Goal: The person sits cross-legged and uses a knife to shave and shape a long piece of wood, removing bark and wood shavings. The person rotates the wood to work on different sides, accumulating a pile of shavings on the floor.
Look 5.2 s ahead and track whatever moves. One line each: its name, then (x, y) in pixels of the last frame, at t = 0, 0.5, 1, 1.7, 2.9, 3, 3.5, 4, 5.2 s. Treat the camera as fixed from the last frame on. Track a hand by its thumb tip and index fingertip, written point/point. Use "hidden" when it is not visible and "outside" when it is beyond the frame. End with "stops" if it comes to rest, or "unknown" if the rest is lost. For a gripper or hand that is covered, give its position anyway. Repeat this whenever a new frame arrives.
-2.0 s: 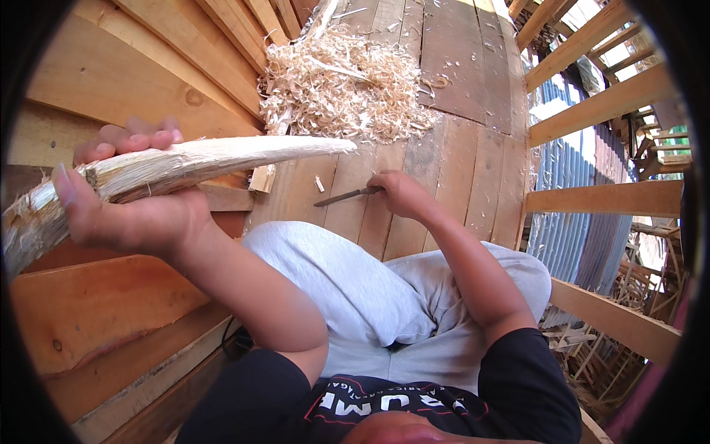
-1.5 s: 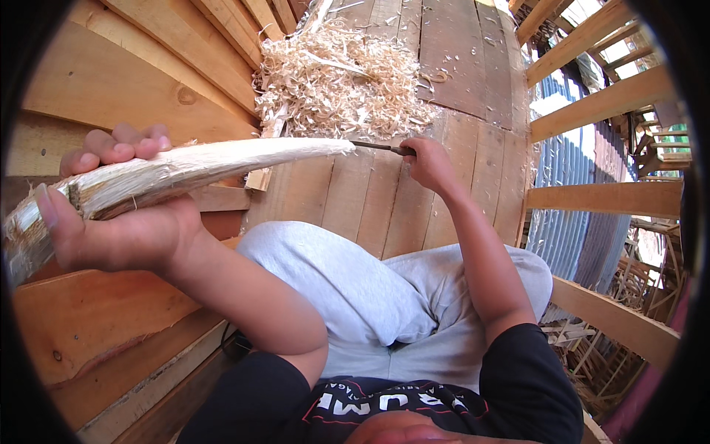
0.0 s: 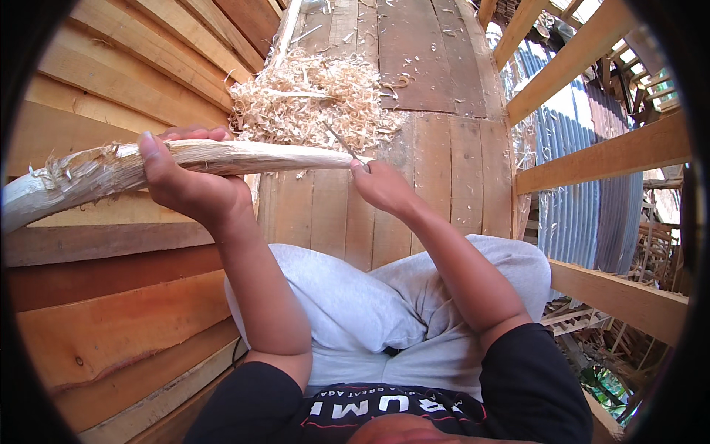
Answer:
long curved tapered piece of wood: (166, 159) (158, 169) (160, 128) (169, 141) (152, 136) (154, 133) (173, 96) (171, 125) (169, 108)
carving knife: (352, 152) (347, 174) (357, 156) (363, 156) (355, 153) (359, 148) (369, 148) (361, 154) (362, 143)
left hand: (143, 139)/(173, 140) (131, 135)/(156, 143) (146, 120)/(174, 80) (199, 124)/(206, 109) (209, 122)/(214, 108) (202, 110)/(207, 97) (239, 105)/(231, 89) (218, 113)/(223, 95) (234, 110)/(238, 88)
right hand: (355, 173)/(362, 179) (353, 176)/(359, 188) (363, 160)/(367, 181) (368, 158)/(374, 173) (359, 159)/(369, 174) (371, 153)/(379, 168) (373, 151)/(380, 166) (367, 153)/(379, 167) (373, 158)/(381, 170)

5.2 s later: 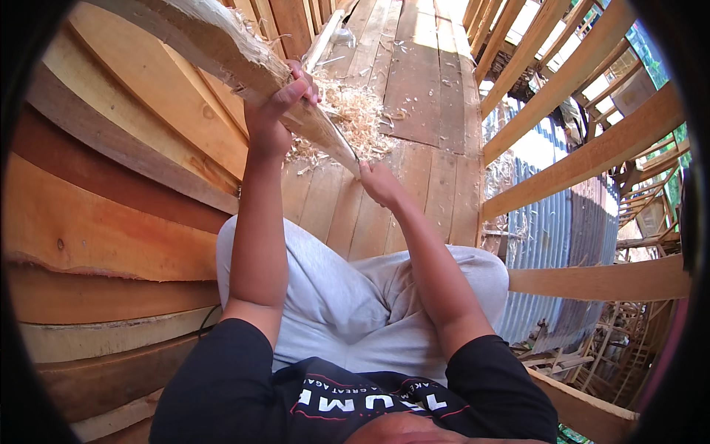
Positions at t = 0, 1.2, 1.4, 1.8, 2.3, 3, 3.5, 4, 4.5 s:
long curved tapered piece of wood: (253, 69) (192, 96) (191, 96) (188, 93) (196, 98) (186, 98) (190, 103) (193, 104) (218, 110)
carving knife: (355, 155) (349, 163) (347, 162) (348, 160) (352, 168) (341, 167) (336, 163) (338, 162) (357, 169)
left hand: (297, 85)/(298, 75) (218, 76)/(117, 127) (217, 75)/(116, 124) (215, 78)/(120, 119) (216, 80)/(130, 103) (208, 81)/(168, 86) (213, 81)/(211, 84) (213, 82)/(213, 87) (213, 79)/(217, 87)
right hand: (362, 167)/(366, 181) (356, 170)/(363, 189) (355, 170)/(363, 189) (356, 169)/(363, 189) (356, 169)/(362, 185) (346, 169)/(354, 182) (344, 171)/(352, 184) (348, 174)/(354, 187) (359, 173)/(366, 187)

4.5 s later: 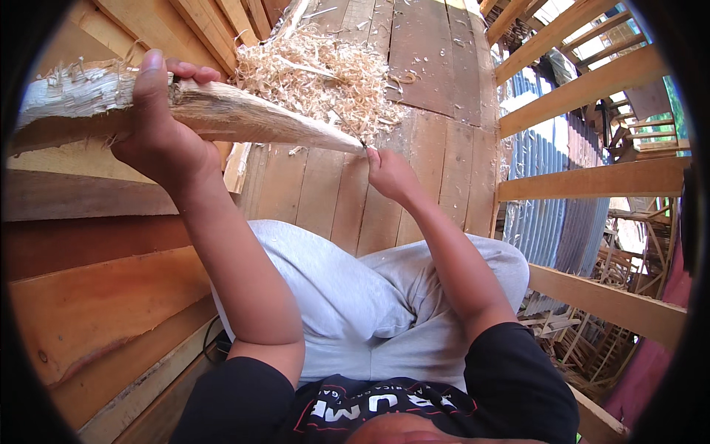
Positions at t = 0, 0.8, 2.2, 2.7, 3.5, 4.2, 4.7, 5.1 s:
long curved tapered piece of wood: (172, 105) (169, 113) (165, 80) (159, 86) (163, 99) (165, 97) (179, 94) (184, 92)
carving knife: (365, 145) (347, 143) (340, 134) (342, 136) (369, 154) (373, 162) (374, 163) (374, 152)
left hand: (157, 57)/(167, 66) (149, 66)/(158, 75) (210, 39)/(203, 44) (191, 45)/(191, 52) (199, 65)/(192, 64) (201, 62)/(197, 63) (229, 58)/(214, 61) (232, 57)/(217, 60)
right hand: (369, 151)/(375, 165) (354, 150)/(363, 169) (352, 148)/(358, 166) (353, 155)/(361, 165) (376, 160)/(387, 177) (382, 176)/(394, 203) (383, 178)/(393, 198) (377, 159)/(386, 179)

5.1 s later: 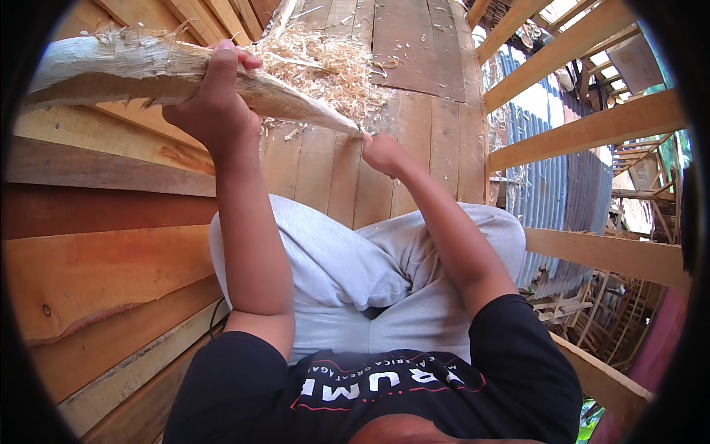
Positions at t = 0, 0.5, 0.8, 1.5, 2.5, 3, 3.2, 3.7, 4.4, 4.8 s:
long curved tapered piece of wood: (191, 73) (199, 67) (193, 70) (150, 90) (140, 128) (141, 126) (143, 124) (140, 126) (136, 128) (118, 111)
carving knife: (364, 132) (366, 133) (368, 145) (375, 146) (412, 128) (397, 114) (394, 114) (392, 121) (368, 131) (370, 137)
left hand: (227, 45)/(216, 48) (238, 38)/(222, 39) (233, 41)/(216, 40) (177, 56)/(172, 61) (130, 95)/(124, 104) (128, 96)/(129, 101) (128, 92)/(132, 95) (125, 94)/(125, 97) (123, 97)/(122, 103) (151, 75)/(144, 80)
right hand: (367, 138)/(377, 157) (365, 135)/(374, 150) (370, 151)/(377, 164) (382, 160)/(391, 169) (425, 131)/(425, 124) (407, 123)/(410, 114) (406, 124)/(406, 112) (405, 132)/(403, 123) (385, 135)/(384, 130) (383, 143)/(391, 143)

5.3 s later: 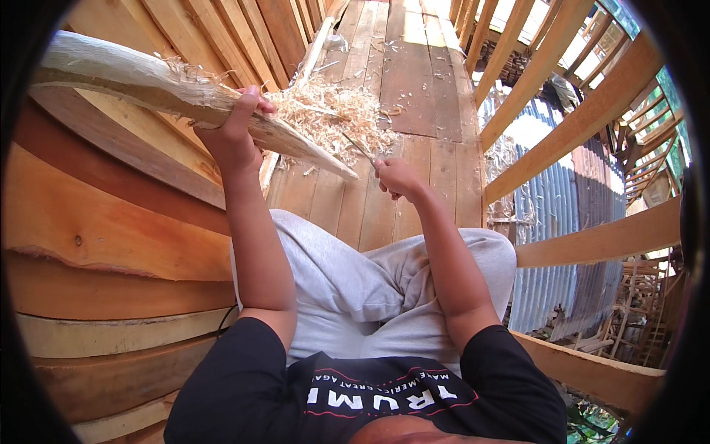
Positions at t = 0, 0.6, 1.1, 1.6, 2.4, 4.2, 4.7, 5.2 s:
long curved tapered piece of wood: (205, 100) (231, 80) (241, 64) (212, 83) (181, 127) hidden (187, 135) (183, 133)
carving knife: (365, 152) (330, 133) (346, 152) (345, 153) (330, 152) hidden (330, 148) (329, 152)
left hand: (254, 90)/(241, 89) (279, 83)/(272, 88) (284, 69)/(274, 71) (255, 76)/(246, 76) (201, 105)/(157, 123) (156, 353)/(167, 331) (262, 226)/(252, 234) (197, 134)/(206, 101)
right hand: (375, 162)/(380, 179) (341, 155)/(344, 169) (354, 163)/(356, 180) (354, 166)/(357, 183) (342, 169)/(342, 157) unknown

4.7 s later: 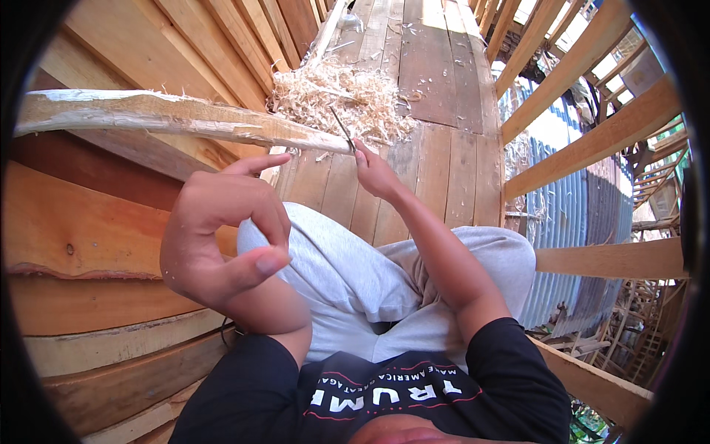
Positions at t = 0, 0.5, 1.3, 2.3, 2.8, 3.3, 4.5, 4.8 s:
long curved tapered piece of wood: (191, 118) (185, 118) (233, 67) (216, 72) (294, 24) (295, 18) (209, 90) (199, 109)
carving knife: (346, 133) (345, 137) (369, 138) (365, 138) (379, 137) (390, 148) (369, 146) (366, 147)
left hand: (289, 249)/(272, 248) (201, 120)/(212, 82) (276, 62)/(279, 57) (260, 62)/(257, 60) (346, 38)/(339, 31) (354, 44)/(345, 35) (223, 81)/(231, 74) (201, 98)/(208, 92)
right hand: (358, 153)/(357, 140) (357, 154)/(356, 145) (378, 152)/(382, 172) (374, 153)/(374, 174) (387, 150)/(383, 167) (392, 157)/(392, 170) (375, 155)/(375, 172) (371, 157)/(374, 175)

